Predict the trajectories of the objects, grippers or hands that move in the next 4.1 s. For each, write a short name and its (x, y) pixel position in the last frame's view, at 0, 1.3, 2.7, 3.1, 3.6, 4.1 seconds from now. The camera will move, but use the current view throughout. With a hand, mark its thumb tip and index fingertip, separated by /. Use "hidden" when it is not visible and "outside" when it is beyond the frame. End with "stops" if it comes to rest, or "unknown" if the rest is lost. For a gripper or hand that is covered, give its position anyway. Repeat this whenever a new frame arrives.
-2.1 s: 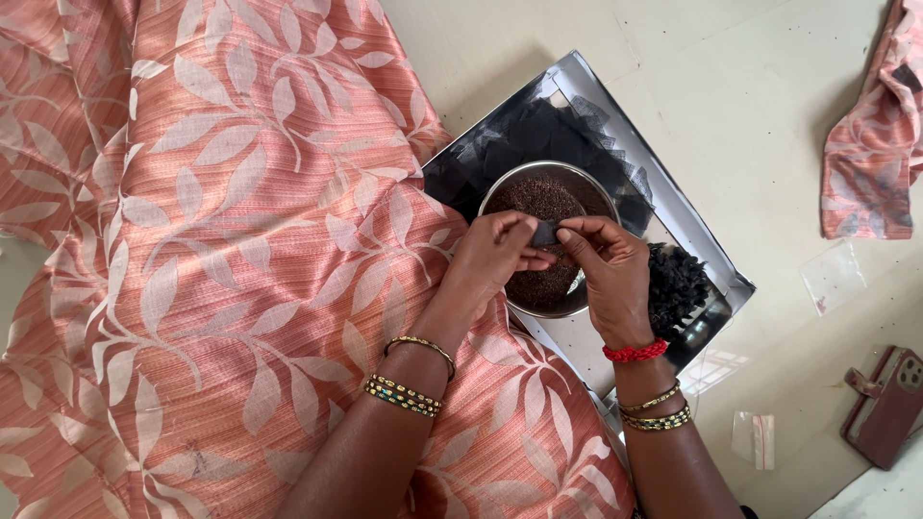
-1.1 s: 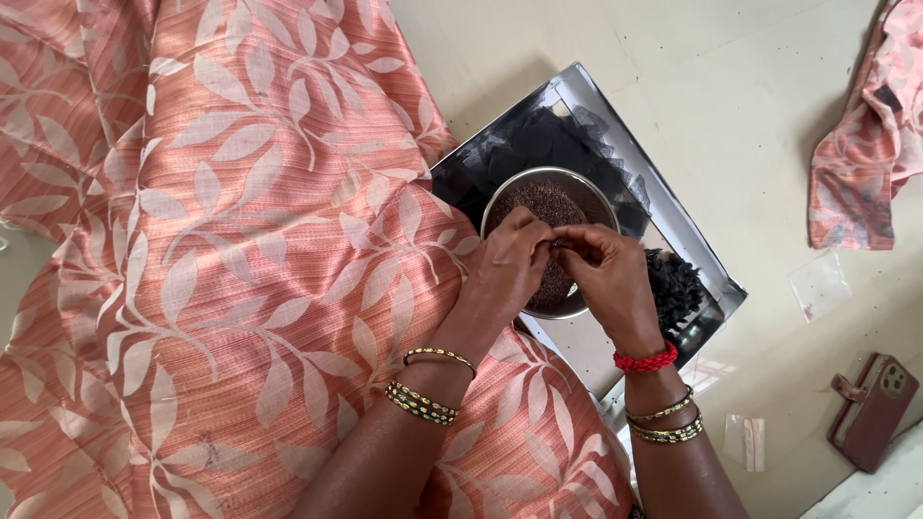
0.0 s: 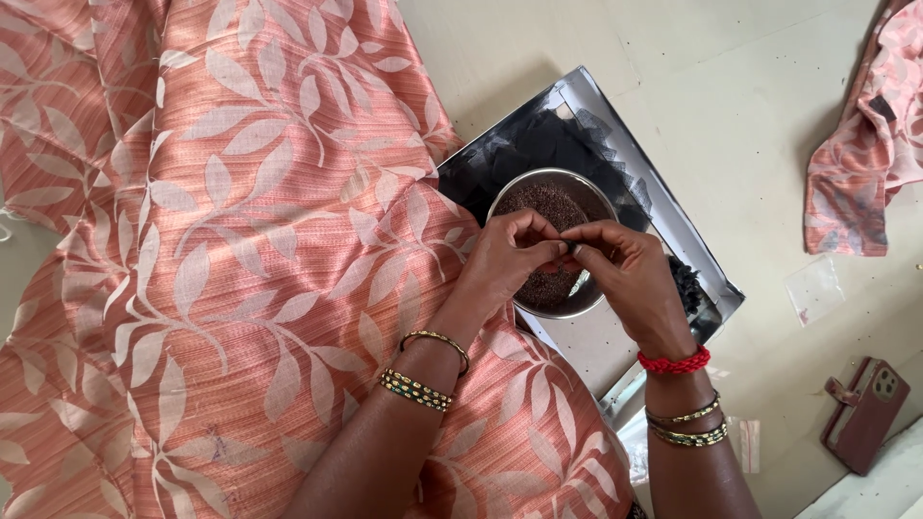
black mesh fabric piece: (567, 248) (582, 250) (571, 241) (561, 255) (558, 260) (564, 279)
left hand: (564, 246)/(559, 245) (572, 255)/(575, 254) (564, 230)/(567, 241) (563, 261)/(567, 252) (571, 253)/(573, 262) (577, 285)/(577, 283)
right hand: (575, 249)/(564, 236) (594, 243)/(587, 239) (581, 243)/(603, 202) (582, 252)/(603, 221) (587, 262)/(604, 212) (593, 277)/(607, 243)

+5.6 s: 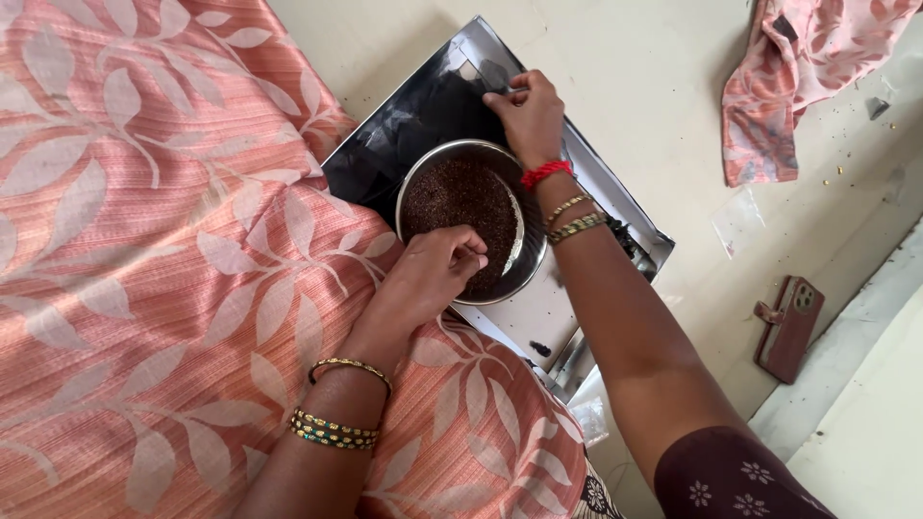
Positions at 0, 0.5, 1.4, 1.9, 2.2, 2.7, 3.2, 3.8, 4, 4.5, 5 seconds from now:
black mesh fabric piece: (495, 79) (488, 189) (460, 242) (465, 244) (462, 242) (458, 250) (456, 251) (454, 250) (458, 250) (484, 238) (482, 229)
left hand: (482, 260)/(481, 254) (478, 210)/(480, 218) (464, 237)/(477, 230) (465, 230)/(478, 234) (463, 229)/(475, 232) (464, 230)/(475, 235) (463, 229)/(473, 233) (460, 229)/(472, 235) (462, 229)/(473, 234) (482, 231)/(488, 228) (475, 224)/(484, 220)
right hand: (491, 96)/(510, 86) (505, 175)/(504, 165) (589, 276)/(598, 241) (637, 233)/(641, 226) (647, 225)/(644, 220) (631, 230)/(631, 217) (653, 222)/(652, 213) (659, 225)/(656, 209) (648, 216)/(642, 203) (495, 234)/(490, 218) (505, 218)/(504, 202)

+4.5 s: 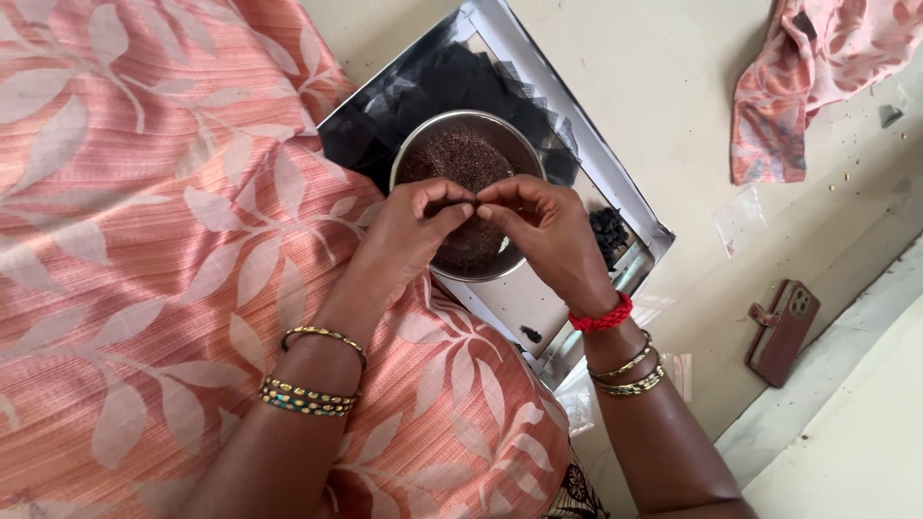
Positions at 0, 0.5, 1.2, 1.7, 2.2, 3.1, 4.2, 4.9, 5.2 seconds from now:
black mesh fabric piece: (473, 216) (472, 207) (456, 204) (464, 213) (461, 213) (466, 210) (478, 199) (480, 199) (485, 200)
left hand: (472, 209)/(478, 208) (465, 202)/(474, 199) (444, 194)/(456, 188) (448, 203)/(464, 197) (453, 206)/(471, 200) (455, 206)/(469, 200) (466, 194)/(476, 194) (472, 201)/(472, 193) (477, 204)/(473, 197)
right hand: (485, 213)/(480, 197) (496, 197)/(496, 181) (483, 243)/(473, 230) (512, 207)/(498, 200) (482, 209)/(468, 196) (482, 227)/(474, 209) (498, 206)/(496, 191) (502, 204)/(490, 187) (496, 204)/(487, 182)

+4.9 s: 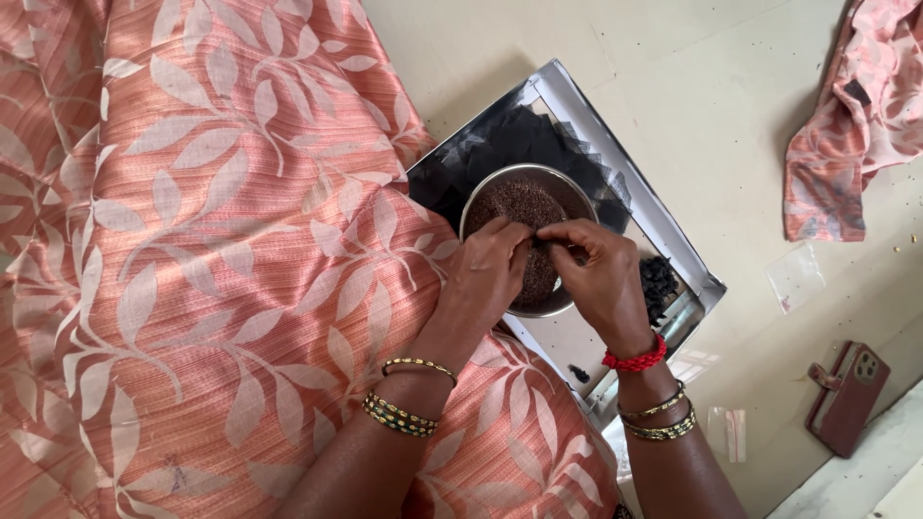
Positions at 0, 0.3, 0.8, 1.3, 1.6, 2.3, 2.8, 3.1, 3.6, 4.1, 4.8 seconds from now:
black mesh fabric piece: (534, 239) (538, 241) (541, 243) (550, 243) (551, 242) (549, 241) (559, 238) (556, 234) (574, 245) (571, 242) (574, 235)
left hand: (526, 241)/(526, 234) (530, 244)/(527, 237) (533, 246)/(530, 234) (540, 241)/(540, 212) (542, 239)/(539, 215) (547, 237)/(552, 231) (554, 243)/(560, 233) (545, 232)/(553, 224) (558, 239)/(568, 234) (568, 246)/(579, 234) (571, 241)/(578, 230)
right hand: (553, 245)/(543, 229) (548, 244)/(541, 225) (549, 245)/(544, 237) (556, 246)/(548, 225) (551, 248)/(545, 227) (549, 255)/(547, 237) (557, 242)/(557, 236) (552, 251)/(545, 229) (551, 268)/(554, 246) (558, 257)/(575, 246) (574, 241)/(579, 234)

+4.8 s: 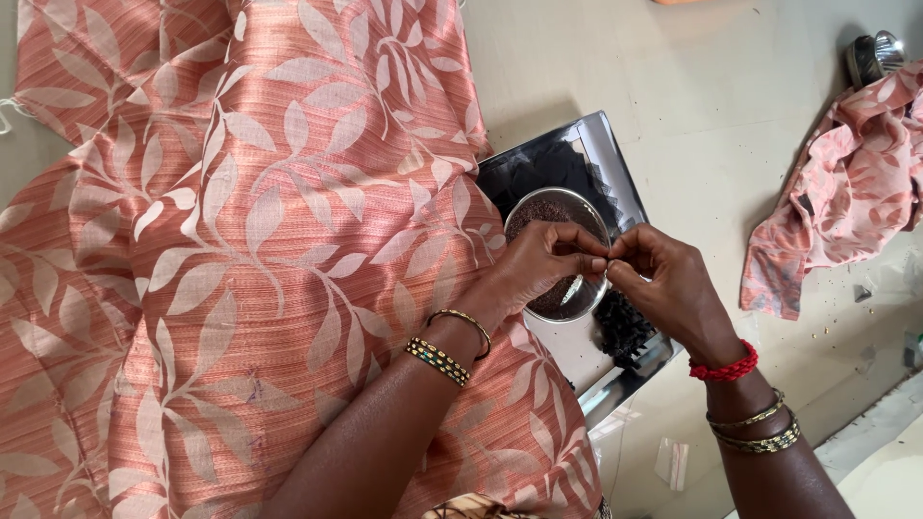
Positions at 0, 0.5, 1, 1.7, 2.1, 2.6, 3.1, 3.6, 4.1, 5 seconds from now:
left hand: (604, 266)/(608, 258) (603, 276)/(599, 267) (605, 267)/(605, 258) (596, 262)/(601, 259) (603, 269)/(602, 265) (602, 275)/(600, 269) (600, 257)/(602, 257) (592, 275)/(603, 264) (592, 243)/(601, 248) (593, 271)/(591, 267)

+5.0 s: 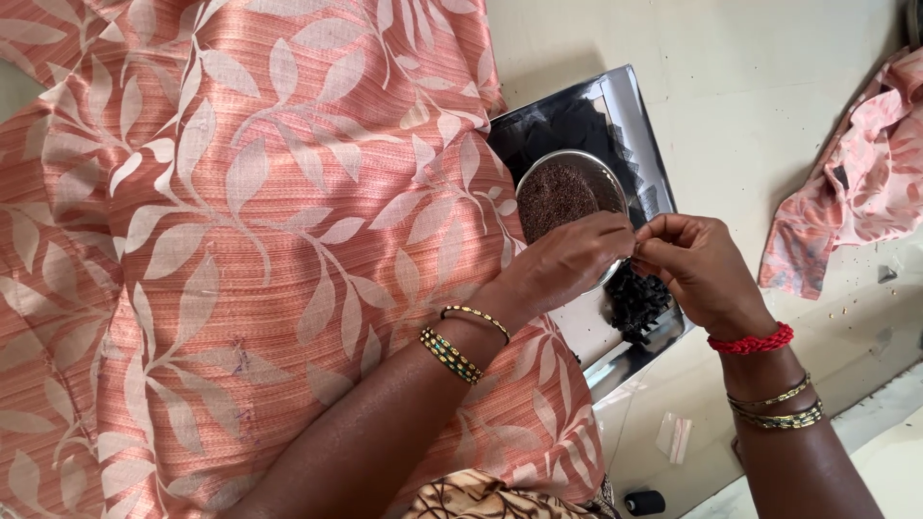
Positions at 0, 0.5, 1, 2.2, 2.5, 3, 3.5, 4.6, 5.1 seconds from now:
black mesh fabric piece: (635, 248) (633, 237) (632, 238) (573, 333) stops
black mesh fabric piece: hidden hidden hidden hidden hidden (624, 207) (646, 215) (600, 202) (606, 199)
left hand: (624, 253)/(622, 249) (626, 242)/(629, 235) (619, 244)/(620, 231) (578, 236)/(580, 238) (577, 236)/(578, 240) (578, 237)/(580, 240) (579, 241)/(580, 243) (583, 202)/(576, 187) (540, 169)/(522, 156)
right hand: (639, 246)/(636, 244) (634, 242)/(635, 234) (657, 233)/(640, 232) (594, 335)/(596, 323) (648, 282)/(643, 278) (618, 212)/(622, 197) (640, 220)/(650, 212) (606, 212)/(605, 209) (607, 210)/(601, 198)

